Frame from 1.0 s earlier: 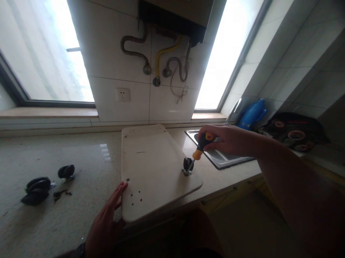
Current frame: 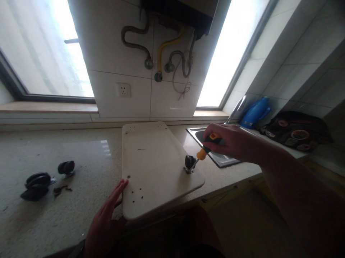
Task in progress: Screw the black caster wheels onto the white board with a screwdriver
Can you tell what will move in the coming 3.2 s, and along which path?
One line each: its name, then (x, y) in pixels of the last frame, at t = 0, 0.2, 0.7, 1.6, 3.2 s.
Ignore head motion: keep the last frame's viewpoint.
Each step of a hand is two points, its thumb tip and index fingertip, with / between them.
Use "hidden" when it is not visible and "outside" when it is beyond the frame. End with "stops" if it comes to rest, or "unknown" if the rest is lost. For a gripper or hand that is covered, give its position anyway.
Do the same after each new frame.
orange and black screwdriver: (204, 151) (206, 151) (207, 151) (199, 154) (208, 179)
left hand: (126, 207)/(123, 185) (125, 207)/(123, 185) (125, 208)/(123, 185) (124, 208)/(123, 186) (153, 214)/(149, 183)
right hand: (204, 145)/(206, 141) (207, 144)/(208, 139) (210, 147)/(211, 142) (191, 147)/(199, 144) (210, 175)/(212, 177)

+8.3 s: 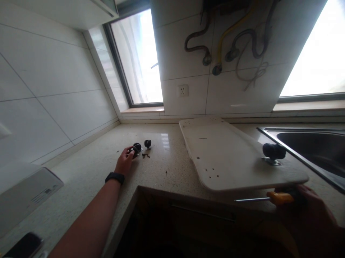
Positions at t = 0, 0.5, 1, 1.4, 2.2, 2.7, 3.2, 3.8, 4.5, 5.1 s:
black caster wheel: (131, 151) (140, 153) (149, 156) (183, 158) (212, 164) (211, 164) (213, 165) stops
left hand: (135, 151)/(134, 147) (142, 151)/(144, 149) (156, 159)/(154, 150) (189, 168)/(191, 148) (210, 173)/(229, 160) (208, 173)/(207, 156) (207, 174)/(206, 155) (210, 176)/(209, 157) (210, 175)/(210, 157) (207, 171)/(210, 159)

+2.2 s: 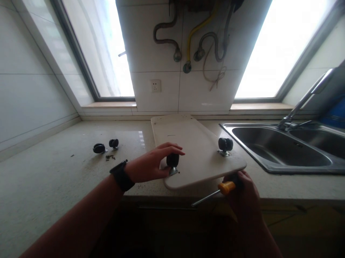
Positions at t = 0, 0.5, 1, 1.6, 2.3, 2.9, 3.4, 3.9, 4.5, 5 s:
orange and black screwdriver: (227, 187) (228, 189) (228, 189) (227, 188) (227, 188) (227, 188) hidden hidden (212, 202) (208, 203)
small dark screw: hidden hidden hidden hidden hidden hidden hidden (133, 173) (161, 198) (159, 200)
left hand: (169, 170)/(186, 156) (168, 171)/(169, 153) (168, 171)/(169, 152) (171, 172)/(171, 154) (170, 172)/(172, 154) (168, 168)/(172, 155) (145, 152)/(148, 143) (135, 172)/(134, 172) (157, 196)/(157, 195) (156, 201)/(156, 200)
right hand: (234, 176)/(234, 175) (237, 174)/(235, 175) (237, 172)/(231, 167) (232, 176)/(237, 176) stops

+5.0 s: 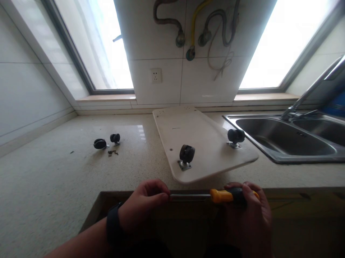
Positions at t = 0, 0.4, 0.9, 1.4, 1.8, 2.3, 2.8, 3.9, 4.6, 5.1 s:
orange and black screwdriver: (222, 196) (226, 200) (223, 197) (218, 189) (224, 190) (268, 170) hidden (240, 144) (244, 158) (226, 159)
black caster wheel: (187, 155) (187, 155) (187, 155) (187, 155) (187, 155) (187, 155) (187, 155) (188, 160) (188, 162) (188, 164)
small dark screw: (170, 196) (170, 194) (169, 189) (166, 187) (169, 190) (190, 169) hidden (190, 171) (188, 178) (187, 182)
left hand: (169, 197)/(168, 195) (170, 195)/(168, 193) (168, 191)/(167, 190) (164, 190)/(164, 190) (166, 193)/(166, 192) (172, 188)/(176, 174) (183, 188)/(186, 175) (181, 189)/(186, 179) (181, 192)/(186, 183) (181, 192)/(186, 183)
right hand: (243, 183)/(244, 187) (249, 191)/(253, 192) (247, 191)/(251, 190) (237, 184)/(240, 181) (246, 193)/(251, 180) (301, 171)/(307, 159) unknown

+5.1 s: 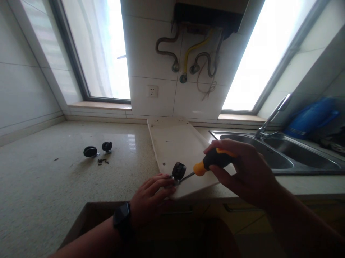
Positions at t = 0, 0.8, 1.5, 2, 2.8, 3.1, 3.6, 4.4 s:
orange and black screwdriver: (206, 165) (204, 169) (206, 179) (207, 180) (209, 187) (206, 180) (203, 184) (205, 181)
black caster wheel: (178, 171) (178, 175) (179, 179) stops
small dark screw: (178, 183) (180, 186) (186, 190) (187, 191) (182, 192) stops
left hand: (171, 199)/(175, 190) (171, 202)/(176, 194) (170, 205)/(175, 186) (171, 207)/(182, 180) (174, 212)/(177, 179) (169, 191)/(167, 169) (171, 182)/(161, 160) (172, 183)/(161, 160)
right hand: (213, 168)/(211, 142) (215, 173)/(207, 145) (212, 187)/(207, 168) (213, 188)/(210, 168) (224, 195)/(211, 174) (224, 189)/(207, 164) (223, 190)/(204, 173) (224, 187)/(209, 158)

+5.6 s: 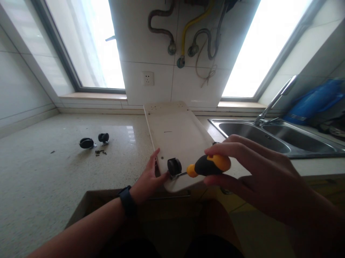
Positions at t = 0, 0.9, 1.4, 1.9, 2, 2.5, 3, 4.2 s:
orange and black screwdriver: (199, 168) (200, 164) (200, 167) (201, 162) (200, 160) (201, 161) (204, 168) (199, 167)
right hand: (207, 175)/(208, 158) (204, 170)/(204, 154) (221, 171)/(201, 161) (202, 165)/(209, 149) (208, 163)/(202, 137) (200, 160)/(199, 147) (199, 173)/(206, 159) (209, 173)/(193, 151)

